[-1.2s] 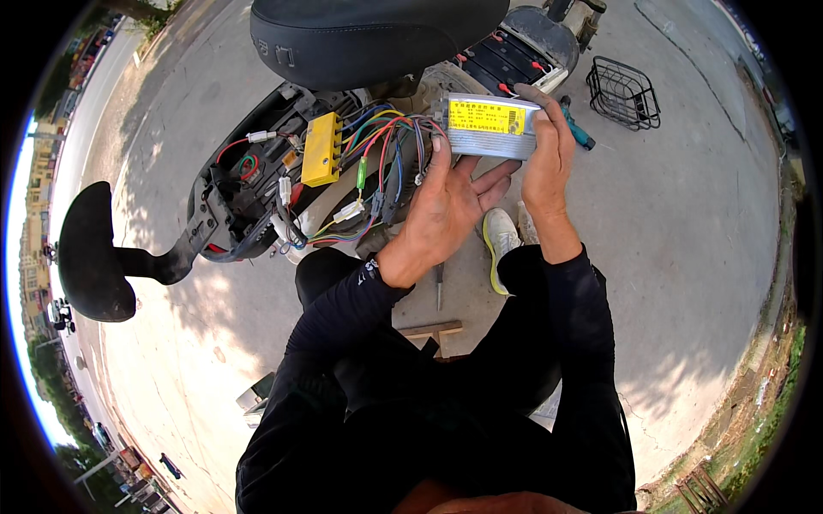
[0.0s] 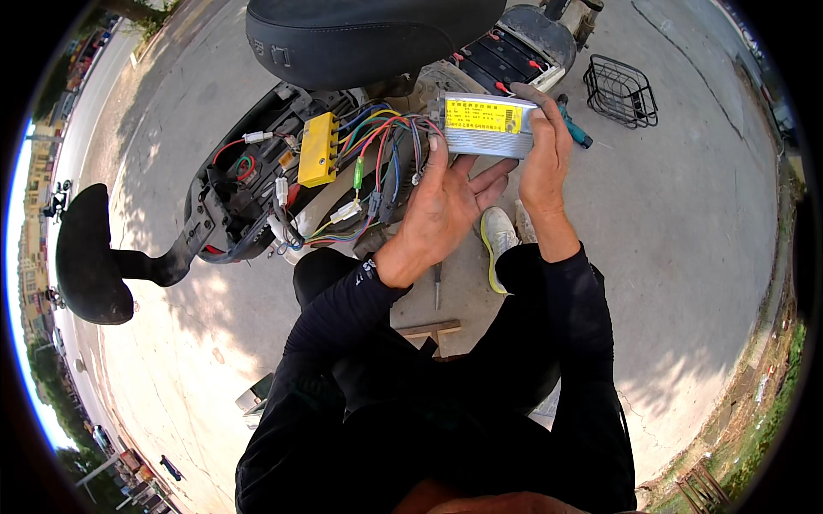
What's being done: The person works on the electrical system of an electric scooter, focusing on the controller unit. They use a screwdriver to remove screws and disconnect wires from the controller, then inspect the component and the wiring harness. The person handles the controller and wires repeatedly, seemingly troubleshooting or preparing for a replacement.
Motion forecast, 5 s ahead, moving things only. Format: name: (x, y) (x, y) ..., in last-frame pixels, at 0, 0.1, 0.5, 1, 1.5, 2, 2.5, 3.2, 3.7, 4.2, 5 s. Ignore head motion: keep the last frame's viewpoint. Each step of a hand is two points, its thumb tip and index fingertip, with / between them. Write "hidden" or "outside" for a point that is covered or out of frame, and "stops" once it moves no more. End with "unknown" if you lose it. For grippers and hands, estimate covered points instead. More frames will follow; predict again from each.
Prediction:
silver controller box with yellow label and attached wires: (487, 125) (488, 125) (491, 126) (446, 196) (472, 254) (403, 309) (440, 255) (407, 227) (398, 228) stops
right hand: (538, 111)/(516, 90) (539, 110)/(516, 90) (506, 127)/(541, 90) (471, 306)/(467, 223) (479, 141)/(475, 148) (364, 226)/(367, 231) (405, 197)/(430, 195) (389, 188)/(398, 179) (393, 198)/(400, 186) (406, 195)/(410, 167) (462, 193)/(461, 169)

